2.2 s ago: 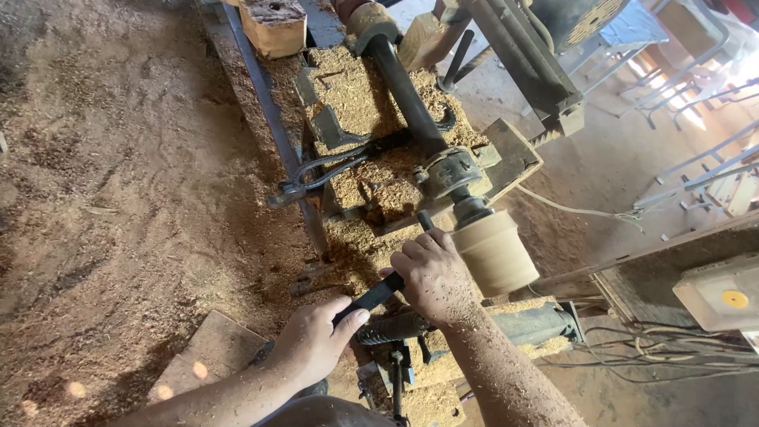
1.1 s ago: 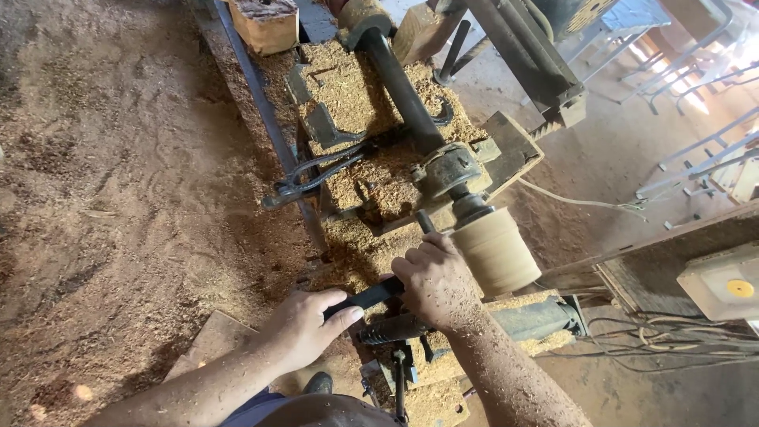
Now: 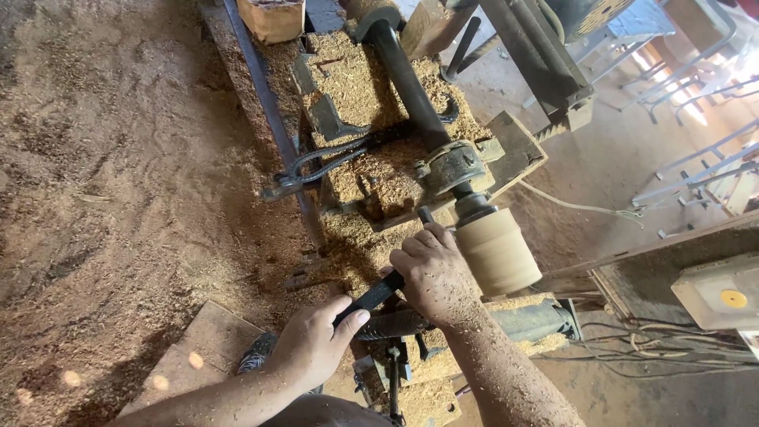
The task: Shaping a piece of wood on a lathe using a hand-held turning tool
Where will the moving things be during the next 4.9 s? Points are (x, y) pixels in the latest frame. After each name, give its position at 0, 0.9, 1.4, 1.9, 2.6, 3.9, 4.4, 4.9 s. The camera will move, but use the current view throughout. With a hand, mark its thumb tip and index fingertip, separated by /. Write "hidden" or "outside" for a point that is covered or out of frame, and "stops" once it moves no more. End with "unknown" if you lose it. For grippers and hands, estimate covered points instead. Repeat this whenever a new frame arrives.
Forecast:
dark metal turning tool: (379, 292) (379, 293) (381, 293) (381, 289) (379, 290) (388, 308) (390, 320) (397, 331)
left hand: (363, 312)/(359, 313) (361, 310)/(349, 293) (361, 310)/(349, 291) (362, 306)/(352, 304) (363, 310)/(353, 319) (369, 326)/(357, 326) (372, 335)/(357, 316) (374, 345)/(357, 325)
right hand: (391, 259)/(402, 268) (415, 266)/(410, 276) (415, 268)/(410, 279) (416, 268)/(408, 275) (380, 259)/(403, 267) (402, 279)/(413, 289) (419, 286)/(418, 303) (439, 291)/(438, 298)

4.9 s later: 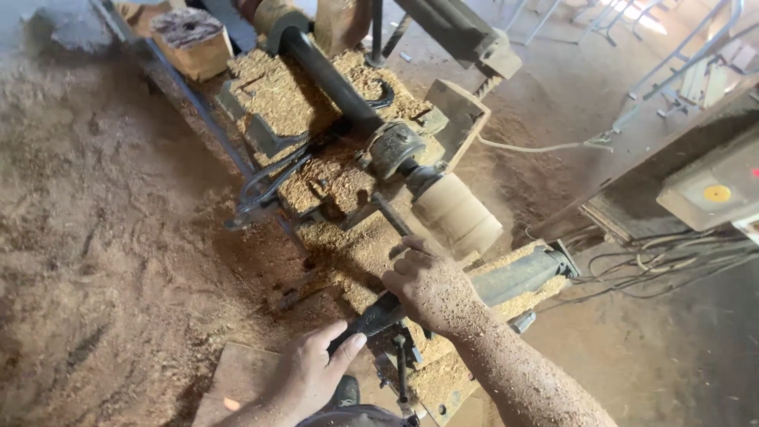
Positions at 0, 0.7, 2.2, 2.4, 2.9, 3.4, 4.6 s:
dark metal turning tool: (378, 317) (382, 314) (362, 287) (358, 281) (350, 278) (349, 279) (334, 250)
left hand: (361, 336)/(346, 323) (361, 338)/(347, 330) (343, 311)/(333, 318) (338, 306)/(327, 296) (335, 303)/(326, 294) (340, 306)/(329, 296) (308, 264)/(313, 260)
right hand: (404, 268)/(404, 274) (407, 288)/(401, 291) (383, 265)/(382, 272) (378, 267)/(378, 268) (365, 259)/(371, 257) (352, 250)/(364, 255) outside

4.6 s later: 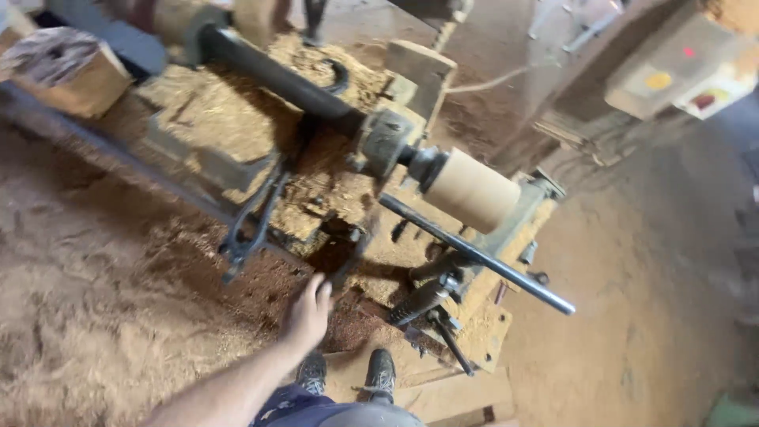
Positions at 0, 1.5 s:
dark metal turning tool: (347, 263) (356, 235)
left hand: (327, 288)/(327, 280) (329, 361)/(321, 329)
right hand: outside/(467, 426) (439, 395)/(441, 389)

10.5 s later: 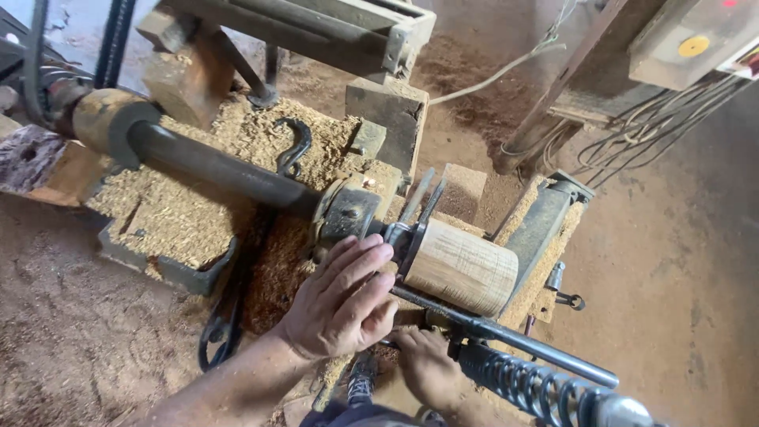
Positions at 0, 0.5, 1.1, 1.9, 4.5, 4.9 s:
steel T-shaped tool rest with spring handle: (480, 326) (474, 322) (466, 315) (471, 291) stops
black locking lever: (394, 344) (403, 352) (398, 352) (409, 360) (482, 385) (482, 385)
left hand: (396, 302)/(392, 277) (409, 306)/(384, 299) (379, 296)/(373, 300) (409, 418)/(387, 391) (339, 319)/(321, 299) (341, 337)/(322, 313)
right hand: (396, 360)/(390, 336) (377, 367)/(389, 366) (370, 359)/(384, 363) (410, 352)/(418, 360) unknown

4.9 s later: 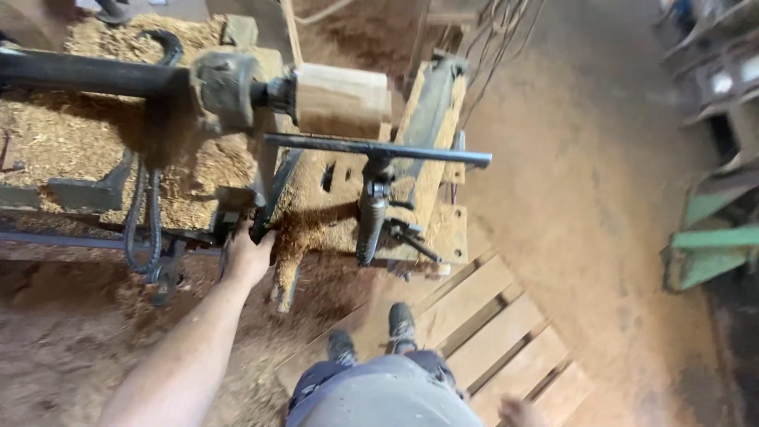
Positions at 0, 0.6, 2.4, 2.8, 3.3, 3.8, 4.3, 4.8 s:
dark metal turning tool: (277, 190) (277, 190) (275, 313) (330, 321) (274, 239) (274, 224) (280, 225) (284, 227)
left hand: (273, 233)/(251, 223) (228, 377)/(207, 362) (301, 363)/(294, 356) (339, 351)/(341, 350) (286, 275)/(279, 273) (291, 279)/(282, 279) (297, 281)/(285, 282) (300, 283)/(288, 282)
right hand: (498, 408)/(499, 400) (426, 278)/(422, 275) (487, 241)/(477, 214) (311, 304)/(277, 315) (223, 203)/(220, 198) (217, 177)/(243, 168) (221, 191)/(250, 172) (224, 192)/(255, 170)

